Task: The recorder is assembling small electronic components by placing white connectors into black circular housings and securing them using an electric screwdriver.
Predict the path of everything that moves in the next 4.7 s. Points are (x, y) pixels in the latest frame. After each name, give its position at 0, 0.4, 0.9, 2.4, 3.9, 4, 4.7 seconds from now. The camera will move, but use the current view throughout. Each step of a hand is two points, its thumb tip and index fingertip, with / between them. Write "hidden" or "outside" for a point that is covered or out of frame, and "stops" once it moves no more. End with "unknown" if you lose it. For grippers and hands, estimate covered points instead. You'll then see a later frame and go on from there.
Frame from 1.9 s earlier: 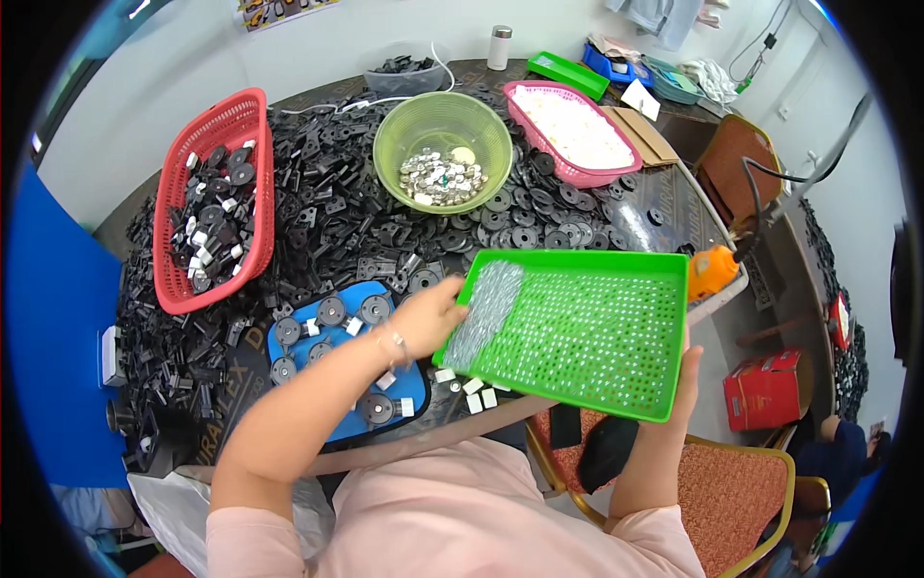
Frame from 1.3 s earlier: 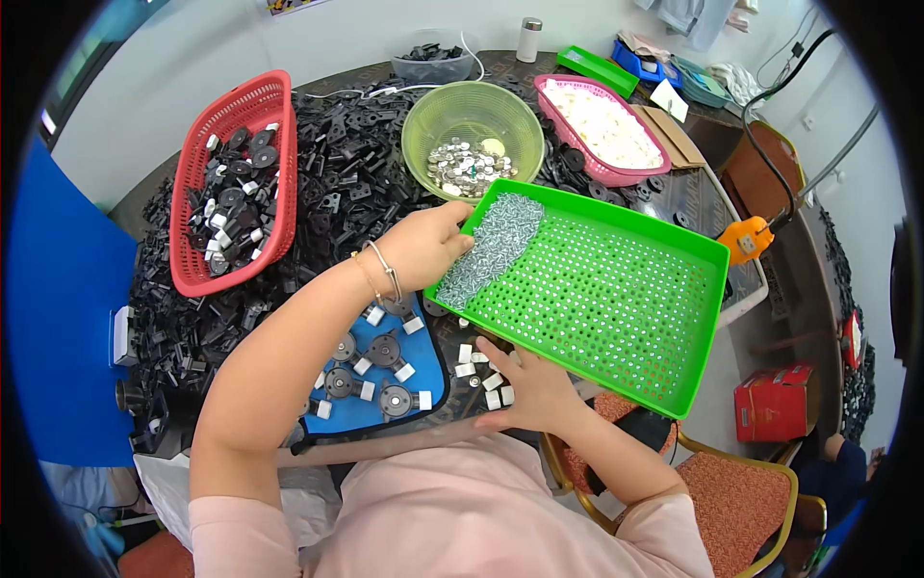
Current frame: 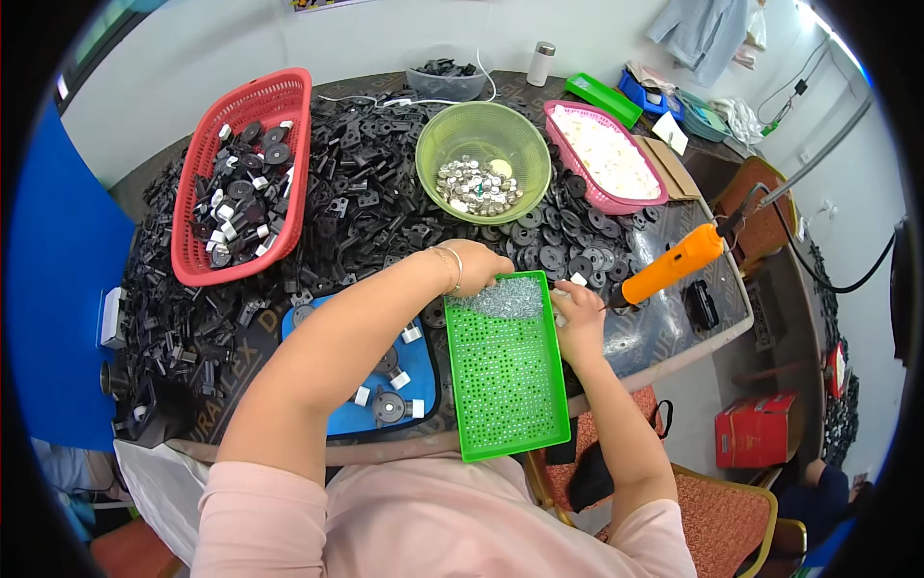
green perforated screw tray: (505, 364) (508, 364) (496, 346) (477, 347) stops
orange electric screwdriver: (671, 264) (671, 264) (671, 264) (672, 278) (521, 290) (520, 290) (475, 283)
black round housing with white connector: (399, 311) (399, 311) (399, 311) (403, 308) (420, 344) stops
left hand: (488, 284)/(505, 275) (480, 284)/(493, 276) (463, 265)/(463, 242) (409, 328)/(397, 298) (424, 367)/(420, 331) stops
right hand: (550, 314)/(551, 292) (575, 342)/(581, 317) (555, 356)/(555, 329) (673, 278)/(701, 256) (494, 303)/(511, 280) (494, 303)/(511, 280) (426, 303)/(441, 273)

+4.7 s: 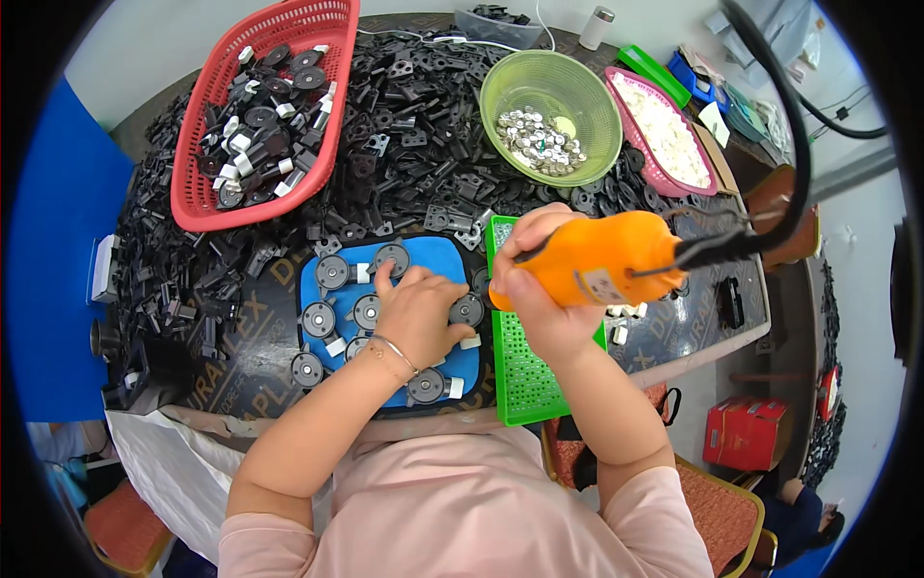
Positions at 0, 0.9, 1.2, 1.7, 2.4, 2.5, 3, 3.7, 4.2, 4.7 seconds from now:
orange electric screwdriver: (592, 262) (633, 247) (628, 258) (645, 257) (552, 258) (546, 261) (642, 252) (623, 257) (584, 281) (562, 295)
right hand: (505, 271)/(530, 238) (579, 255)/(593, 218) (555, 266)/(575, 235) (574, 263)/(593, 232) (460, 278)/(478, 247) (457, 280)/(475, 253) (571, 263)/(594, 230) (560, 263)/(574, 237) (494, 302)/(512, 271) (466, 321)/(485, 289)

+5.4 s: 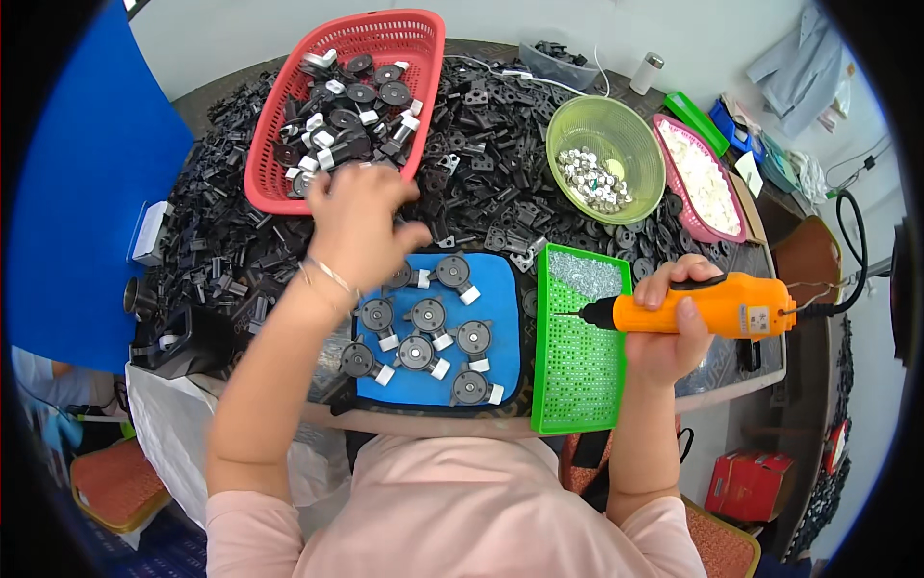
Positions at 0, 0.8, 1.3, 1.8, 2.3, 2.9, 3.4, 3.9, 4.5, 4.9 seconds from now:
orange electric screwdriver: (703, 308) (680, 298) (673, 294) (681, 293) (606, 272) (670, 284) (659, 284) (692, 295) (589, 292) (562, 298)
black round housing with white connector: (452, 270) (480, 277) (511, 320) stops
left hand: (410, 234)/(400, 186) (481, 310)/(479, 248) (500, 352)/(519, 293) (504, 341)/(502, 306) (504, 340)/(501, 309) (501, 339)/(500, 307) (502, 339)/(500, 305) (465, 348)/(469, 282) (474, 363)/(471, 330) (475, 357)/(472, 325)
right hand: (685, 305)/(696, 265) (638, 290)/(657, 267) (623, 289)/(641, 268) (623, 286)/(644, 257) (539, 276)/(556, 255) (618, 282)/(634, 257) (607, 283)/(621, 261) (645, 289)/(659, 259) (507, 303)/(524, 277) (482, 311)/(498, 290)

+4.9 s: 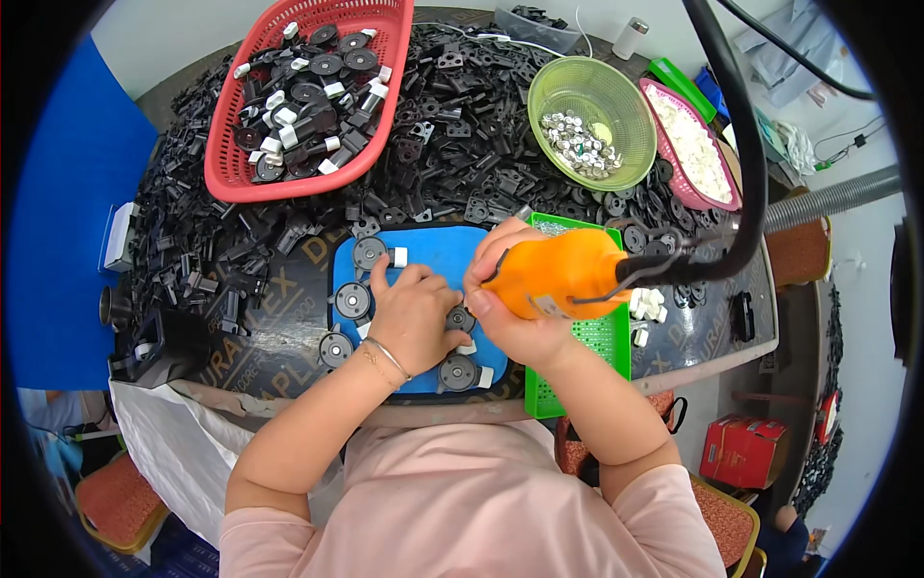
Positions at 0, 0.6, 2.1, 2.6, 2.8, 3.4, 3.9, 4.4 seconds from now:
orange electric screwdriver: (556, 275) (669, 249) (482, 220) (513, 227) (570, 224) (677, 234) (656, 234) (552, 193)
black round housing with white connector: hidden hidden (414, 296) (416, 297) (439, 284) (461, 270) stops
left hand: (461, 337)/(457, 303) (458, 342)/(454, 306) (423, 316)/(406, 287) (424, 317)/(411, 291) (435, 303)/(430, 279) (438, 290)/(471, 244) (375, 291)/(372, 233) (379, 278)/(368, 237)
right hand: (467, 292)/(483, 267) (614, 243)/(631, 221) (401, 253)/(410, 225) (431, 259)/(440, 218) (491, 250)/(502, 209) (621, 226)/(644, 201) (603, 226)/(625, 207) (460, 208)/(487, 169)

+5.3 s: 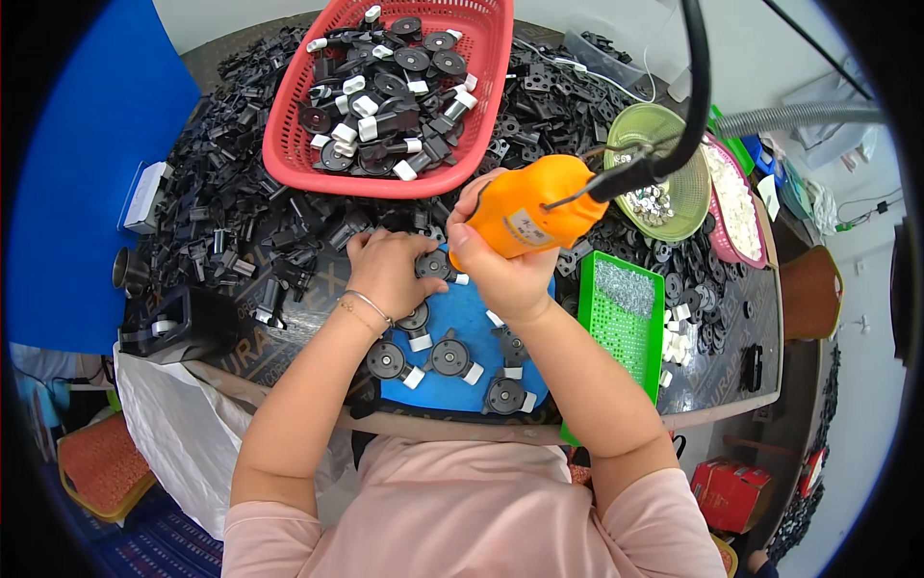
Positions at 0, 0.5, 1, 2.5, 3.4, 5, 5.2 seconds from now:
orange electric screwdriver: (531, 207) (722, 255) (715, 298) (585, 378) (737, 346) (734, 392) (675, 409)
black round housing with white connector: (432, 266) (440, 265) (487, 289) stops
black round housing with white connector: (449, 357) (449, 357) (449, 357) (453, 355) (475, 341) (483, 338) (483, 338)
black round housing with white connector: (505, 396) (505, 396) (505, 396) (505, 396) (505, 396) (526, 392) (529, 393)
left hand: (438, 290)/(430, 250) (454, 289)/(433, 256) (479, 315)/(448, 280) (439, 377)/(457, 339) (456, 364)/(481, 331) (512, 411)/(520, 375) (512, 411)/(520, 375)
right hand: (450, 228)/(474, 198) (677, 249)/(697, 209) (677, 286)/(696, 271) (483, 389)/(506, 357) (712, 357)/(724, 312) (699, 389)/(716, 361) (597, 416)/(620, 386)

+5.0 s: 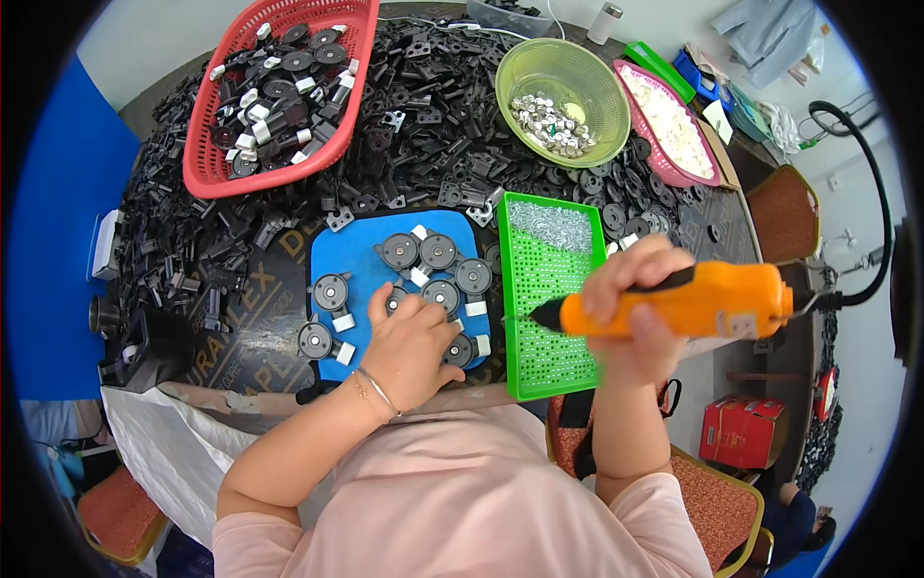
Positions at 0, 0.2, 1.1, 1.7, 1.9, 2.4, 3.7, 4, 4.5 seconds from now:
orange electric screwdriver: (681, 302) (606, 334) (583, 341) (661, 311) (662, 313) (684, 310) (403, 213) (387, 218) (636, 219)
black round housing with white connector: (456, 350) (459, 350) (460, 351) (472, 345) stops
black round housing with white connector: (331, 292) (331, 292) (331, 292) (331, 292) (331, 292) (338, 300) (367, 297) (365, 295) (397, 329)
left hand: (457, 375)/(457, 336) (457, 375)/(457, 336) (458, 373)/(456, 338) (472, 371)/(469, 328) (474, 369)/(471, 325) (359, 323)/(339, 271) (381, 321)/(373, 280) (376, 318)/(371, 279) (397, 358)/(412, 305)
right hand: (633, 306)/(648, 269) (510, 356)/(529, 317) (483, 366)/(494, 332) (603, 325)/(613, 292) (598, 326)/(609, 295) (638, 323)/(644, 287) (332, 262)/(329, 230) (324, 272)/(318, 240) (607, 243)/(601, 186)

